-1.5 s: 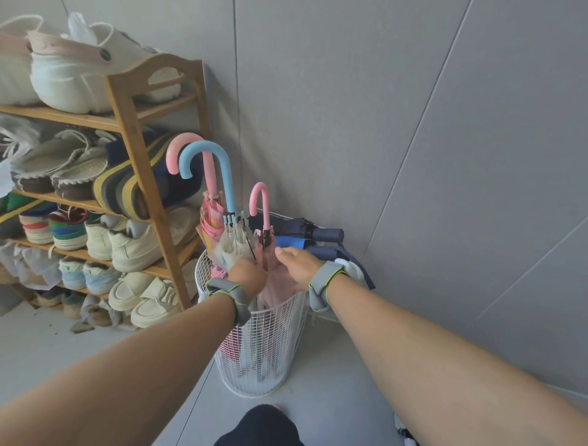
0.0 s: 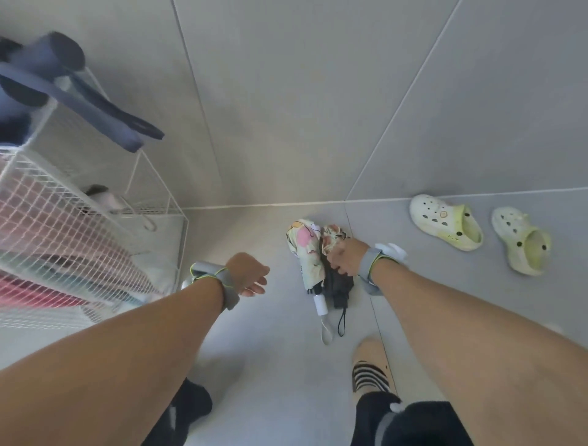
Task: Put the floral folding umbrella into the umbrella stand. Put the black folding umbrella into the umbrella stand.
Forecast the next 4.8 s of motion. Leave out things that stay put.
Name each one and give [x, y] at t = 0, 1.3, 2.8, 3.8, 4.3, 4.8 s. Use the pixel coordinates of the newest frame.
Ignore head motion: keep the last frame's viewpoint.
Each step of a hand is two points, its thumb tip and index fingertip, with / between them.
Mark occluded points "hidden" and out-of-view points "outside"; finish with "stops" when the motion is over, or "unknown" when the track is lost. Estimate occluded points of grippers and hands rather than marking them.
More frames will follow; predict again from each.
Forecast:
floral folding umbrella with white handle: [310, 260] [305, 254] [128, 164] [90, 173] stops
left hand: [267, 269]/[265, 273] [285, 261]/[286, 265] [146, 167]/[162, 176] [145, 205]/[139, 209] [206, 244]/[207, 250] [251, 274]/[253, 280]
right hand: [332, 255]/[334, 261] [295, 265]/[319, 262] [170, 162]/[173, 167] [136, 185]/[133, 181] [278, 236]/[276, 238] [348, 277]/[356, 277]

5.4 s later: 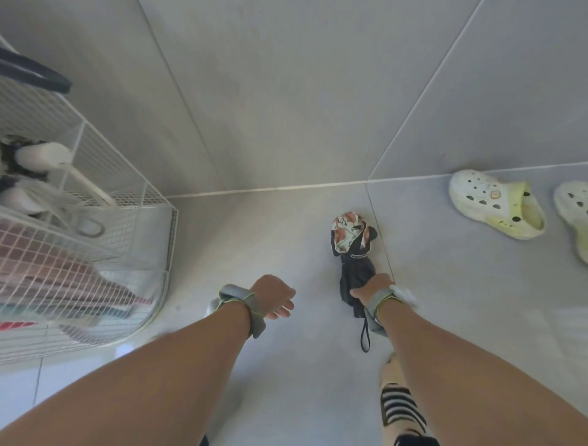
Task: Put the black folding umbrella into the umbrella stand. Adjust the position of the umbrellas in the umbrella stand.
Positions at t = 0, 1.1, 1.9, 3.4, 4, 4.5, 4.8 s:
black folding umbrella with patterned tip: [356, 265] [273, 220] [116, 221] [104, 242] stops
left hand: [289, 294]/[289, 298] [247, 229]/[254, 244] [139, 260]/[157, 267] [98, 263]/[108, 267] [10, 225]/[20, 218] outside [28, 221]/[29, 221]
right hand: [350, 278]/[373, 287] [277, 249]/[297, 239] [131, 212]/[144, 209] [150, 195]/[148, 212] outside outside [102, 28]/[171, 63]

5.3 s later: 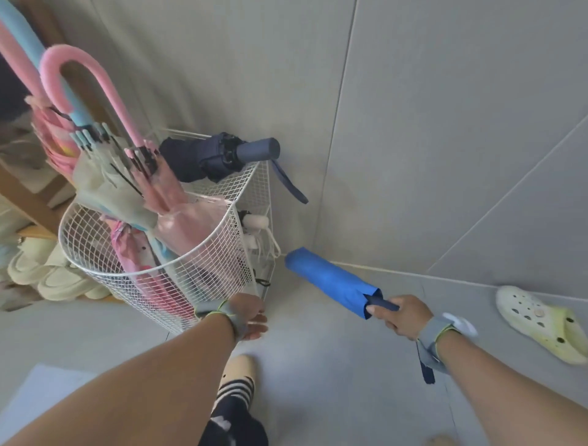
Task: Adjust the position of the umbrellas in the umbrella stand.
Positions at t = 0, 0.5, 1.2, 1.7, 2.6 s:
bright blue folding umbrella: [335, 283] [285, 284] [263, 292] stops
navy folding umbrella: [210, 156] [210, 156] [210, 156] [210, 156] [214, 182]
left hand: [261, 308]/[265, 313] [266, 315]/[267, 318] [270, 314]/[270, 314] [277, 291]/[279, 293] [249, 276]/[246, 280]
right hand: [368, 306]/[384, 317] [307, 298]/[322, 307] [285, 300]/[277, 291] [310, 253]/[304, 257] [225, 163]/[226, 165]

